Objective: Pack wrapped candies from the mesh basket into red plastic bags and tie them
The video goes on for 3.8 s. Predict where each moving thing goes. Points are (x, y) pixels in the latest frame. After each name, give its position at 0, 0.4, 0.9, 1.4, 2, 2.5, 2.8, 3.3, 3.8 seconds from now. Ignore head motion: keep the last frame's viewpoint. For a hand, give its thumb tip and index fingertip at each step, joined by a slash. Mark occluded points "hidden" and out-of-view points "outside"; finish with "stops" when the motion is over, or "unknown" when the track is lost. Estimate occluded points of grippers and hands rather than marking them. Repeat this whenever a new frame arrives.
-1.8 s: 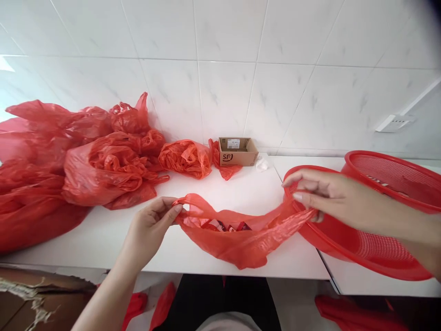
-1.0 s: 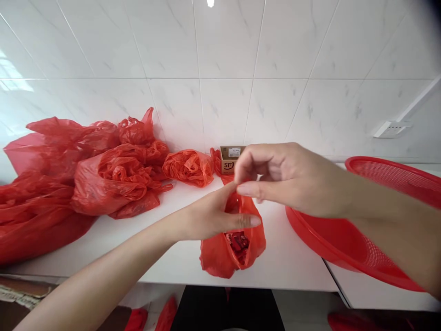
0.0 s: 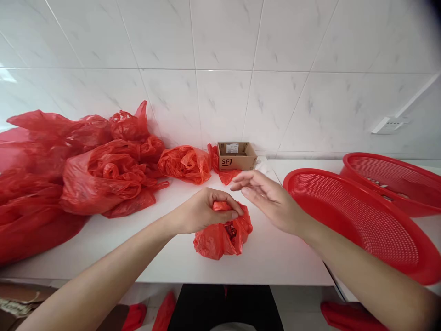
small red plastic bag of candies: (222, 234) (230, 234) (223, 225) (223, 227) (224, 219) (224, 221) stops
open red bag stuffed with bags: (185, 164) (185, 164) (185, 164) (185, 164) (185, 164) (185, 164) (185, 164) (192, 162) (213, 170)
left hand: (235, 217)/(241, 217) (220, 203)/(231, 199) (202, 209)/(206, 219) (201, 209)/(207, 211) (198, 212)/(200, 212) (189, 222)/(191, 230) (180, 208)/(180, 201) (170, 170)/(174, 170) (197, 193)/(203, 184)
right hand: (244, 193)/(235, 188) (233, 202)/(232, 211) (246, 191)/(242, 199) (242, 198)/(239, 204) (250, 198)/(247, 201) (251, 198)/(249, 201) (246, 186)/(246, 183) (214, 158)/(213, 160) (197, 184)/(198, 174)

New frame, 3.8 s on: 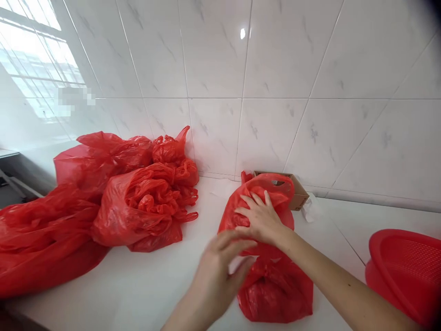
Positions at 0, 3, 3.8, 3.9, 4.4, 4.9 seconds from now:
open red bag stuffed with bags: (256, 210) (247, 220) (247, 220) (247, 220) (247, 220) (255, 226)
large stuffed red plastic bag: (138, 207) (206, 186) (199, 175) stops
round stuffed red plastic bag: (174, 158) (169, 169) (166, 169) (163, 168) stops
left hand: (248, 256)/(256, 242) (158, 174)/(152, 168) (163, 181)/(155, 178) (160, 182)/(155, 180) (161, 183)/(141, 173) (174, 233)/(171, 214)
right hand: (236, 228)/(236, 212) (218, 204)/(211, 186) unknown

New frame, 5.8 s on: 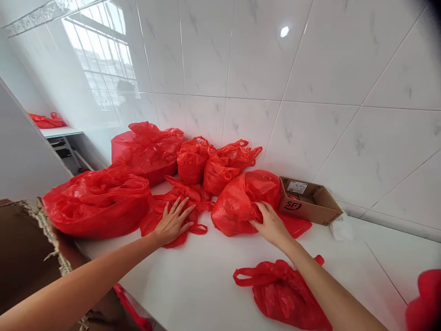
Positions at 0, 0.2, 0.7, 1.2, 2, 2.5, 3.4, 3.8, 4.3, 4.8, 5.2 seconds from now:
small red plastic bag of candies: (288, 296) (288, 296) (288, 296) (282, 282) (275, 289) (275, 294) (271, 280) (275, 285) (273, 282) (274, 275) (273, 269)
open red bag stuffed with bags: (245, 202) (250, 199) (253, 191) (262, 188) stops
left hand: (192, 222)/(195, 207) (195, 220)/(197, 204) (248, 219)/(240, 201) (273, 290)/(272, 283) (264, 295)/(260, 284) (267, 298)/(262, 291) (269, 236)/(268, 243) (270, 235)/(269, 243) (272, 233)/(269, 242) stops
right hand: (254, 220)/(254, 205) (266, 205)/(265, 197) (262, 207)/(256, 191) (319, 317)/(314, 305) (319, 316)/(317, 313) (315, 313)/(314, 290) (309, 267)/(307, 266) stops

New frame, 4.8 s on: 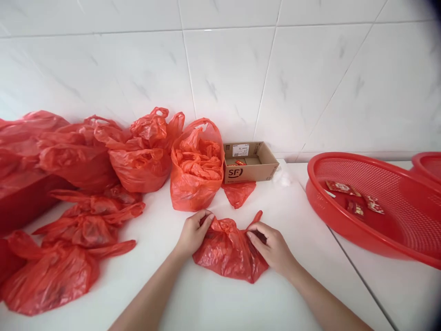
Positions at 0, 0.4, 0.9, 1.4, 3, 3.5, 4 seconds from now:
small red plastic bag of candies: (229, 250) (231, 252) (232, 255) (237, 260) (56, 303) outside outside
left hand: (213, 215)/(214, 223) (215, 214)/(214, 221) (214, 223)/(216, 211) (232, 244)/(233, 230) (64, 330)/(76, 277) unknown
right hand: (250, 232)/(250, 238) (251, 233)/(249, 238) (250, 234)/(248, 236) (250, 230)/(246, 218) (251, 236)/(249, 233) unknown

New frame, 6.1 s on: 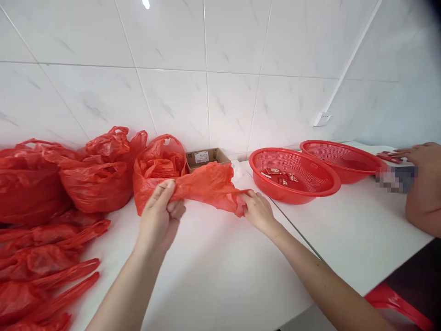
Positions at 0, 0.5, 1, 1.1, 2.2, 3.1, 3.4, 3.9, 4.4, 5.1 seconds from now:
thin red plastic bag: (209, 187) (237, 229) (230, 199) (230, 205) (225, 224) (250, 260) (240, 247) (235, 240) (231, 241) (232, 243)
red mesh basket: (294, 175) (294, 175) (294, 175) (294, 175) (293, 174) (290, 191) stops
red and white candy packet: hidden hidden hidden hidden hidden hidden (252, 210) (234, 222) stops
red and gold candy packet: hidden hidden hidden hidden hidden (280, 205) hidden hidden hidden (232, 223)
left hand: (179, 183)/(173, 192) (216, 214)/(220, 209) (185, 198)/(183, 194) (191, 197)/(193, 193) (185, 213)/(194, 196) (199, 243)/(202, 222) (197, 242)/(197, 221) (194, 242)/(192, 220) (202, 240)/(191, 216) (200, 238)/(190, 216)
right hand: (246, 205)/(237, 195) (249, 238)/(217, 232) (293, 202)/(278, 205) (279, 206)/(263, 201) (285, 196)/(283, 187) unknown

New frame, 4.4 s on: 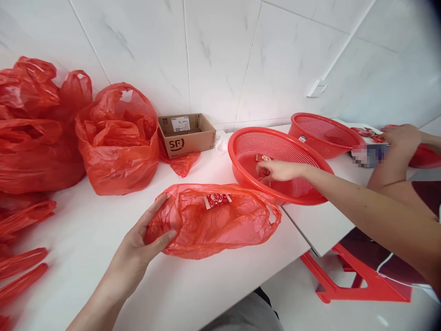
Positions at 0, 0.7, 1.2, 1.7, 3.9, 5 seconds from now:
thin red plastic bag: (214, 221) (215, 222) (206, 215) (203, 214) (203, 212) (203, 210)
red and gold candy packet: hidden (216, 203) (192, 216) (192, 216) (192, 216) hidden
red patterned candy packet: (263, 158) (263, 158) (263, 159) (264, 159) (214, 205) (214, 205)
red and gold candy packet: hidden (275, 170) hidden hidden (279, 170) (196, 211)

